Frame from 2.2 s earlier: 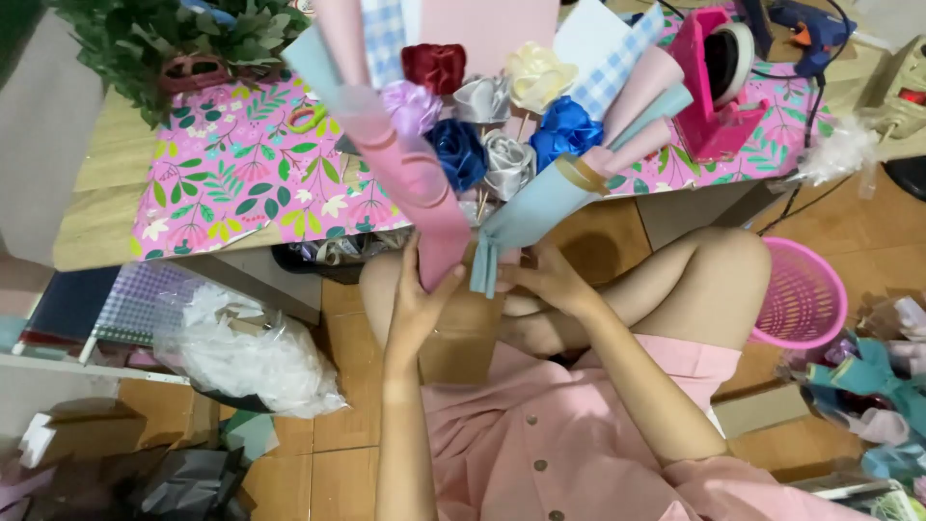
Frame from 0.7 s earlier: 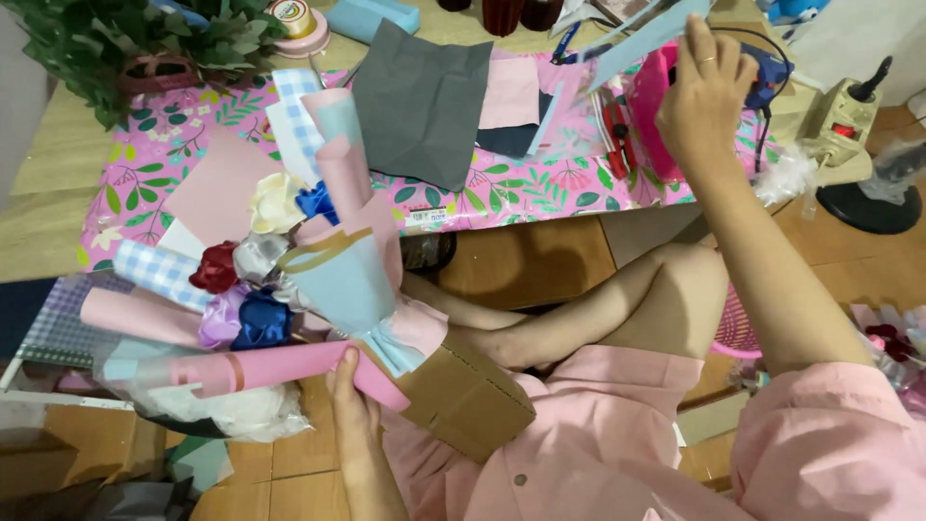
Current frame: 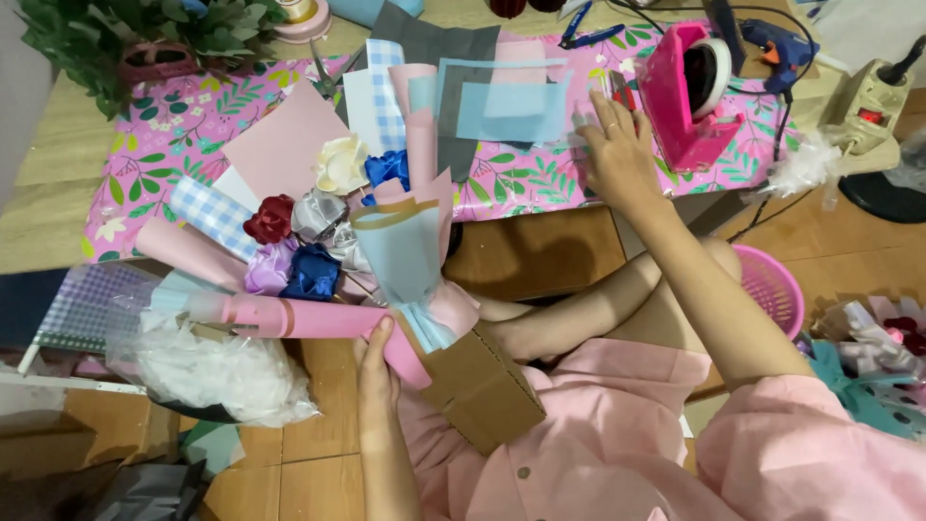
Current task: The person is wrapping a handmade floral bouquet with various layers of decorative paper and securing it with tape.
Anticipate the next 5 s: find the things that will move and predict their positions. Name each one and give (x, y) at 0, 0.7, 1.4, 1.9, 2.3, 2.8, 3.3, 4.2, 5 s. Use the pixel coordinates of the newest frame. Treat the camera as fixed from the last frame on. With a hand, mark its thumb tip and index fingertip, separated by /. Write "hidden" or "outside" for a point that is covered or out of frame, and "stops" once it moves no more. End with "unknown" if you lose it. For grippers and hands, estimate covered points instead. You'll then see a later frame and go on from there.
satin rose bouquet with cardboard base: (362, 260) (444, 233) (464, 232) stops
frosted white-striped wrapping sheet: (582, 123) (688, 195) (551, 330) (319, 304) (287, 316) (316, 308) (326, 304) (339, 299) (432, 313)
left hand: (387, 321)/(391, 324) (450, 285)/(447, 268) (519, 352)/(530, 345) (317, 359)/(325, 354) (289, 374)/(289, 346) (313, 365)/(315, 343) (325, 362)/(326, 336) (336, 354)/(339, 332) (398, 368)/(408, 367)
right hand: (592, 156)/(586, 134) (771, 150)/(764, 142) (609, 266)/(652, 209) (514, 342)/(511, 318) (529, 322)/(528, 323) (507, 317)/(514, 315) (505, 317)/(509, 308) (504, 312)/(514, 300) (547, 311)/(550, 305)

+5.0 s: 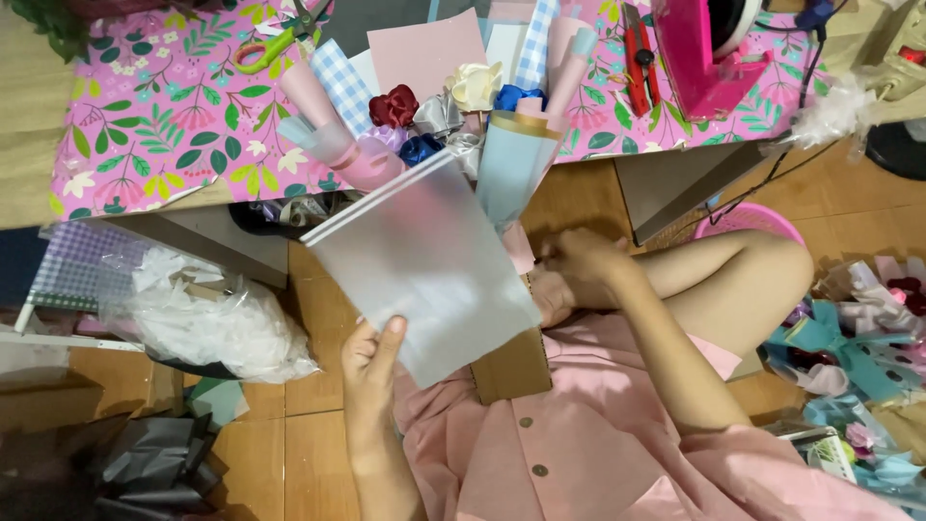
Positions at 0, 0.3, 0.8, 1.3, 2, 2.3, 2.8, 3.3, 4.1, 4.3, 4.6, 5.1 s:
frosted white-striped wrapping sheet: (422, 268) (509, 270) (534, 300) (560, 330) (587, 333) (590, 340) (570, 326) (547, 307) (552, 306) (552, 309) (553, 316) (508, 298)
left hand: (388, 325)/(398, 324) (486, 325)/(500, 314) (500, 330)/(512, 327) (515, 347)/(525, 360) (582, 347)/(583, 348) (588, 351)/(585, 347) (560, 344)/(566, 320) (539, 330)/(540, 302) (533, 332)/(539, 327) (535, 332)/(541, 332) (530, 334)/(542, 317) (505, 317)/(512, 300)
right hand: (545, 266)/(549, 260) (646, 264)/(651, 241) (599, 289)/(592, 248) (634, 274)/(609, 279) (596, 271)/(573, 281) (600, 277)/(578, 285) (595, 279)/(583, 272) (609, 267)/(589, 262) (595, 278)/(586, 276) (595, 276)/(588, 274) (592, 276)/(586, 269) (583, 291)/(556, 278)

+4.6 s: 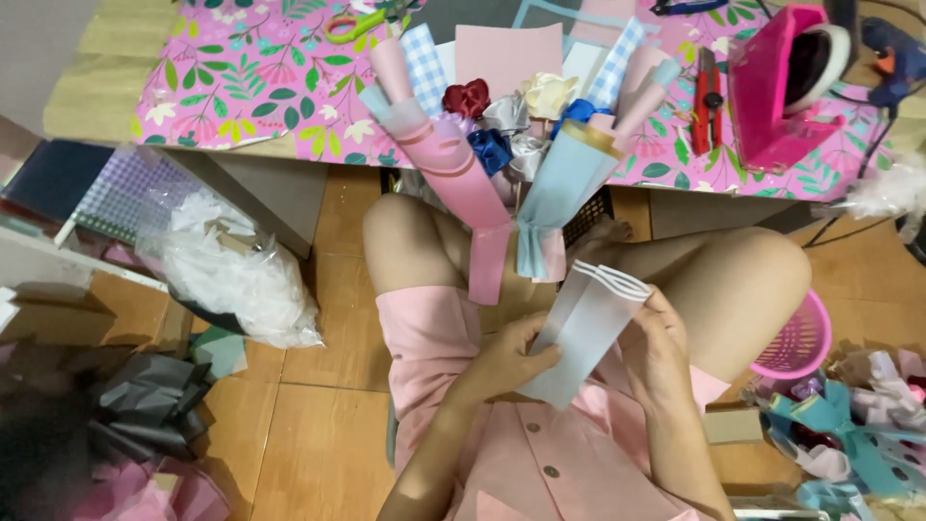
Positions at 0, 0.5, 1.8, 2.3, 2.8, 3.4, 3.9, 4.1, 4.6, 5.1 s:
frosted white-striped wrapping sheet: (583, 333) (541, 307) (588, 289) (589, 291) (594, 285) (574, 282) (568, 303) (560, 298) (566, 298) (600, 291)
left hand: (557, 346)/(571, 332) (536, 325)/(544, 310) (570, 325)/(568, 328) (562, 325)/(562, 324) (569, 322)/(558, 336) (583, 335)/(572, 339) (573, 328)/(569, 326) (570, 331)/(551, 349) (587, 335)/(582, 333) (553, 328)/(546, 325)
right hand: (630, 302)/(626, 294) (619, 314)/(593, 297) (576, 324)/(578, 309) (570, 330)/(570, 317) (571, 330)/(570, 316) (570, 322)/(580, 321) (568, 332)/(572, 334) (571, 328)/(578, 329) (581, 326)/(594, 330) (606, 338)/(624, 268)

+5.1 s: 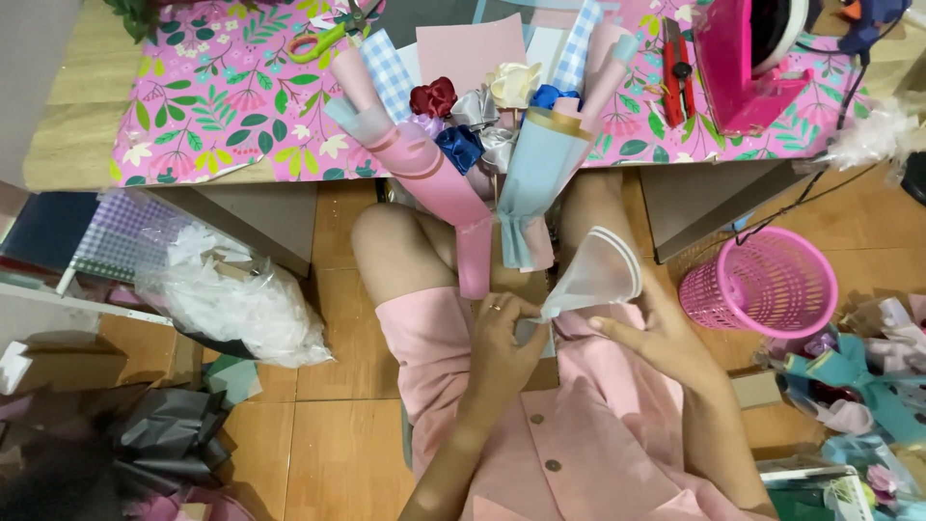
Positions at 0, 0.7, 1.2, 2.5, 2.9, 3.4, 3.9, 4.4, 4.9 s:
frosted white-striped wrapping sheet: (586, 279) (567, 318) (557, 332) (568, 353) (570, 353) (565, 347) (565, 342) (567, 318) (432, 240)
left hand: (545, 322)/(537, 320) (528, 332)/(529, 326) (533, 328)/(536, 324) (533, 353)/(529, 353) (535, 351)/(534, 353) (527, 345)/(524, 349) (533, 339)/(528, 341) (518, 331)/(513, 335) (427, 274)/(425, 274)
right hand: (597, 326)/(606, 254) (593, 341)/(573, 322) (583, 336)/(573, 347) (606, 334)/(594, 339) (602, 346)/(606, 338) (600, 338)/(601, 331) (600, 328)/(604, 333) (664, 289)/(644, 272) (557, 206)/(558, 199)

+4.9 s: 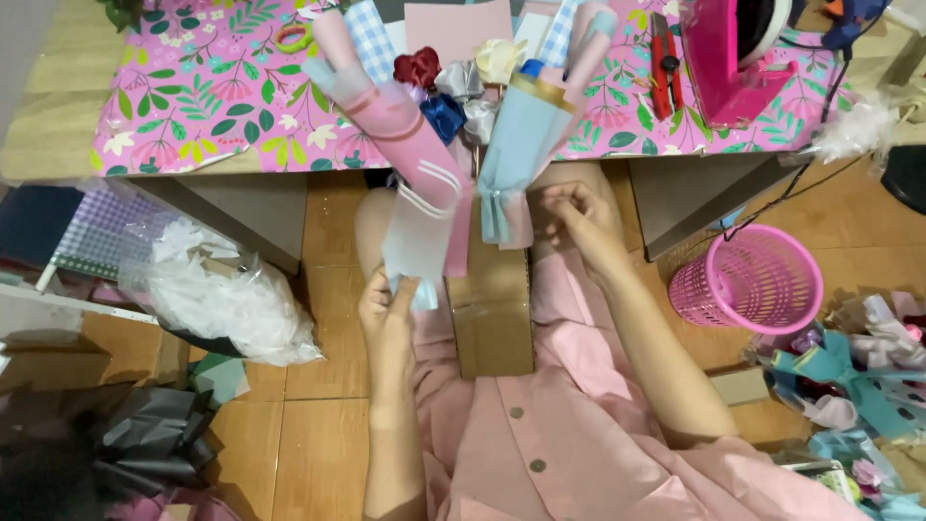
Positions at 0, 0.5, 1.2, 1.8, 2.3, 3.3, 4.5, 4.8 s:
satin rose bouquet with cardboard base: (472, 152) (446, 149) (518, 153) (515, 175) (508, 190) (498, 188) (510, 191) (509, 191)
frosted white-striped wrapping sheet: (421, 232) (412, 200) (456, 173) (500, 168) (499, 180) (511, 183) (515, 175) (515, 175)
left hand: (416, 266)/(414, 266) (416, 239)/(418, 236) (448, 213)/(446, 210) (469, 204)/(461, 200) (474, 216)/(464, 214) (489, 223)/(472, 224) (484, 216)/(490, 225) (484, 218)/(489, 226)
right hand: (547, 200)/(548, 193) (480, 205)/(487, 191) (512, 224)/(518, 213) (484, 237)/(490, 226) (545, 317)/(522, 295) (554, 186)/(558, 183) (550, 179)/(553, 177) (551, 179)/(554, 177)

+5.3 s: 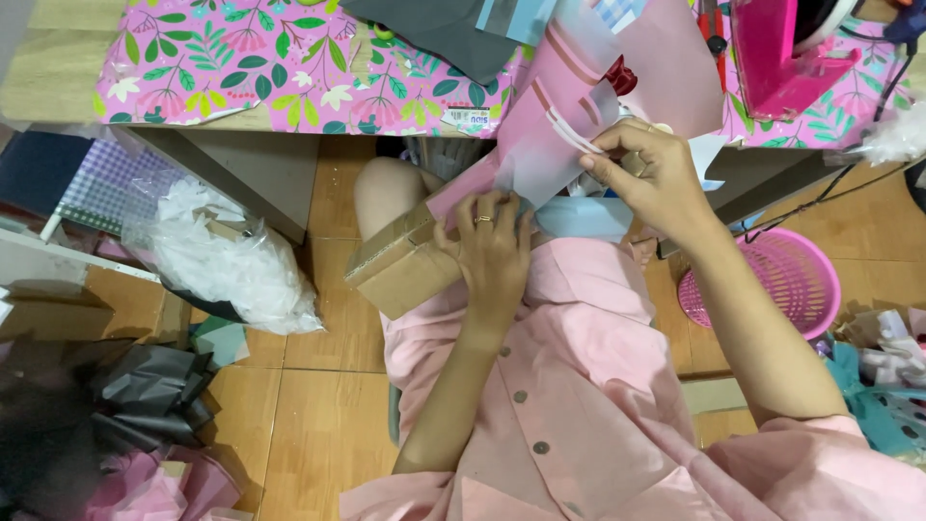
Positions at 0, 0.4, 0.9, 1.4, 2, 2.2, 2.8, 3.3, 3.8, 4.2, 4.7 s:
pink tape dispenser: (787, 43) (787, 43) (787, 43) (787, 43) (787, 43) (804, 21) (809, 16) (839, 35) (856, 29) (843, 30) (841, 29)
right hand: (581, 160)/(585, 157) (582, 161)/(584, 158) (586, 160)/(589, 157) (597, 177)/(600, 155) (876, 49)/(877, 37) (843, 25)/(848, 66) (883, 19)/(879, 30) (837, 79)/(862, 93) (826, 65)/(821, 77) (795, 93)/(840, 91) (794, 63)/(824, 48)

